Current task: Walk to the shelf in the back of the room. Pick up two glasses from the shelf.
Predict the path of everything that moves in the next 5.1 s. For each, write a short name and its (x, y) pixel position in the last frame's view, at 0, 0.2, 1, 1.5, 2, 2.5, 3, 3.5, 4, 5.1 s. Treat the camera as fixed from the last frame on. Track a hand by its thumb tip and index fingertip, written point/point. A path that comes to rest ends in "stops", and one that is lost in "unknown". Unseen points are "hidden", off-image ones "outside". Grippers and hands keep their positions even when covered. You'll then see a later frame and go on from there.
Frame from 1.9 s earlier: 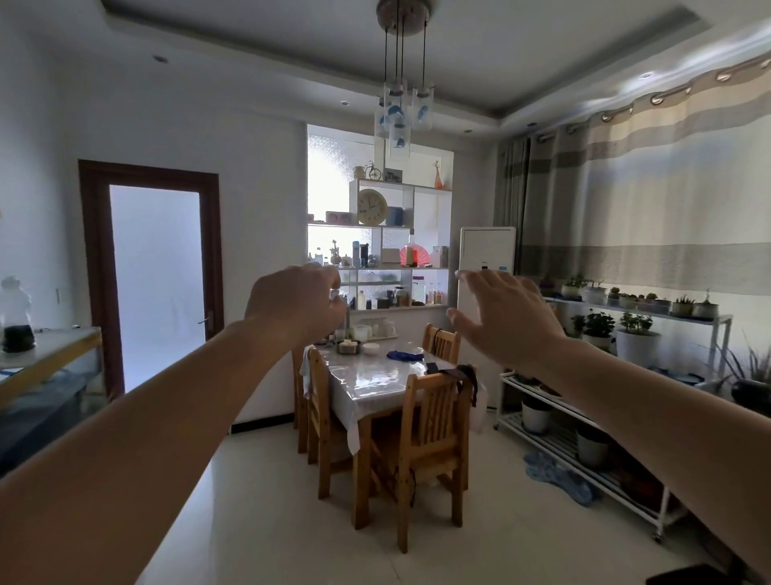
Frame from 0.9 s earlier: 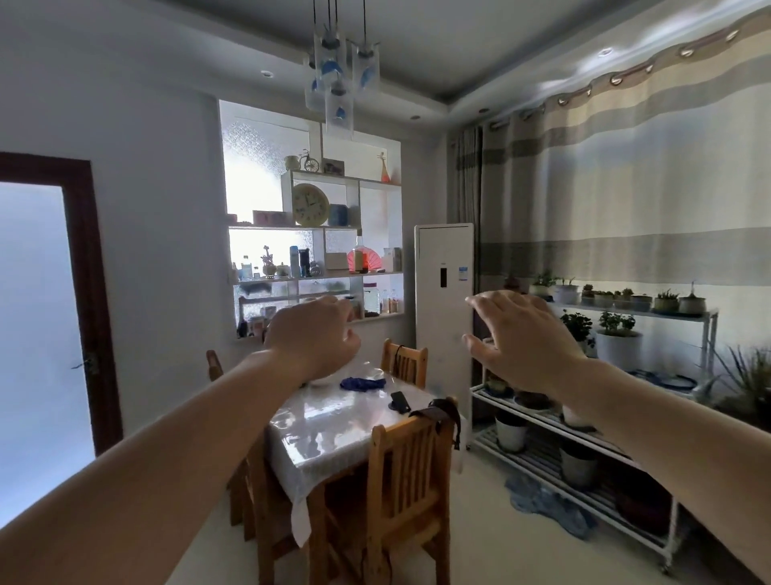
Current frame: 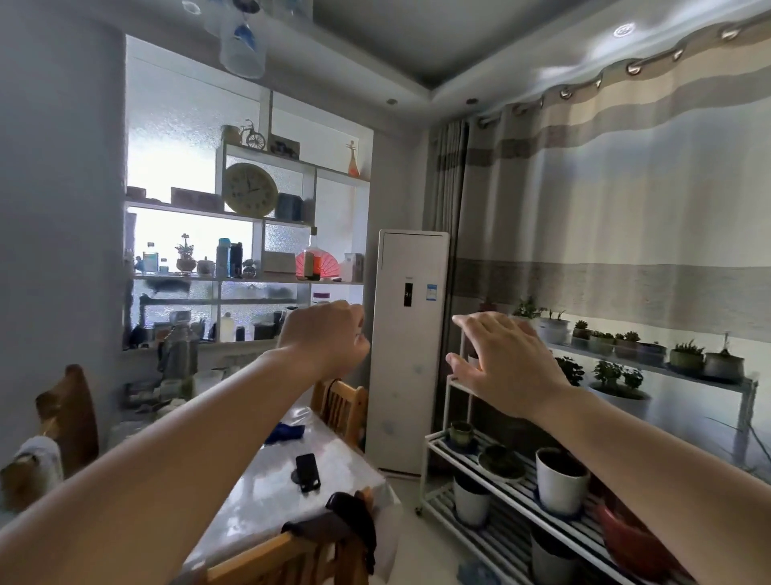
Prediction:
left hand: (364, 332)/(355, 327) (387, 307)/(381, 301) (425, 302)/(418, 302) (400, 301)/(394, 301) (371, 288)/(365, 286) (348, 288)/(344, 287) (327, 288)/(324, 289) (290, 284)/(287, 285) (259, 283)/(256, 283) (231, 269)/(223, 266)
right hand: (445, 354)/(452, 313) (452, 324)/(456, 295) (474, 307)/(472, 291) (442, 306)/(440, 294) (402, 292)/(400, 284) (378, 289)/(375, 282) (352, 290)/(348, 283) (314, 283)/(309, 276) (276, 282)/(271, 276) (242, 268)/(240, 267)

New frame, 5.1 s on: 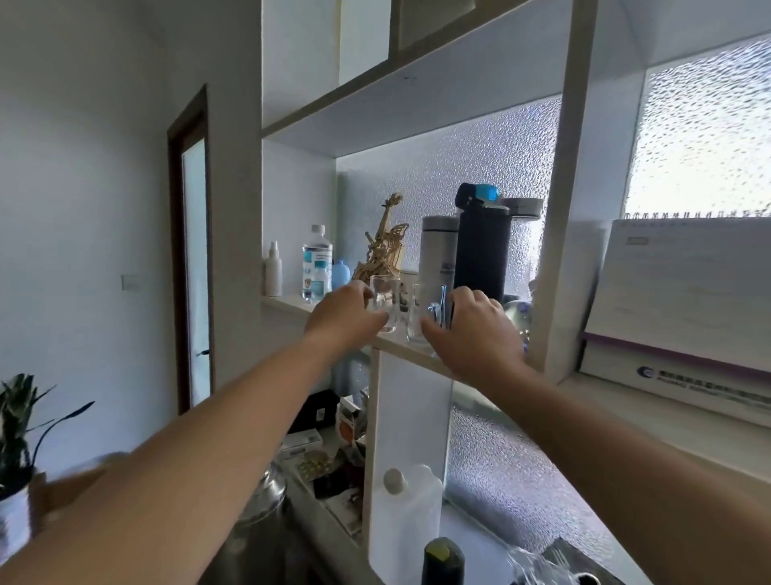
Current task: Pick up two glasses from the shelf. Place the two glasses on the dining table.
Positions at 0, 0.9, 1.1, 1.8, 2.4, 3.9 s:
small clear glass mug: (383, 303) (384, 303) (384, 302) (383, 302) (298, 307) outside
small clear glass mug: (423, 314) (423, 313) (423, 312) (413, 303) (358, 277) outside
left hand: (388, 309)/(373, 291) (394, 299)/(389, 305) (395, 302)/(391, 307) (378, 308)/(376, 311) (289, 316)/(294, 321) outside
right hand: (425, 309)/(449, 300) (428, 311)/(439, 327) (436, 317)/(441, 333) (415, 314)/(418, 324) (366, 296)/(368, 304) outside

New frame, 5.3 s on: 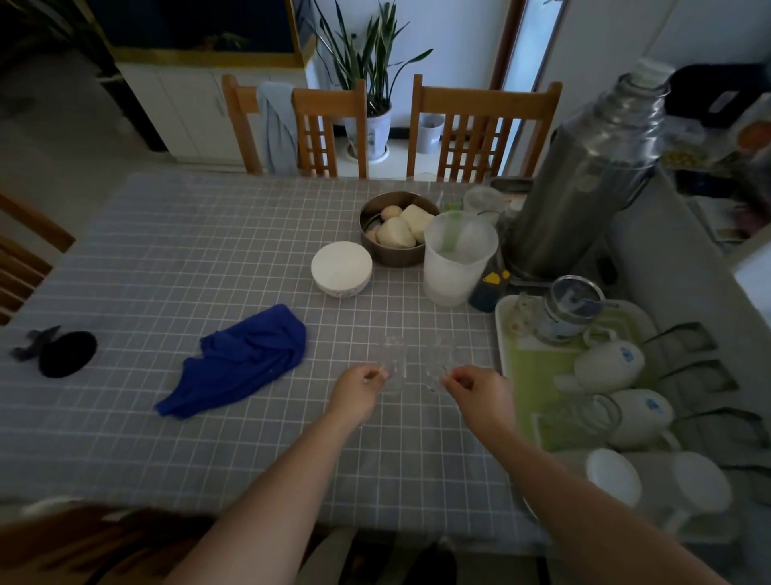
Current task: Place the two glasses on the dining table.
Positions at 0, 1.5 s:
small clear glass mug: (394, 364) (394, 387)
small clear glass mug: (440, 364) (445, 391)
left hand: (386, 370)/(388, 371) (395, 419)/(396, 409)
right hand: (446, 378)/(458, 399) (444, 425)/(448, 422)

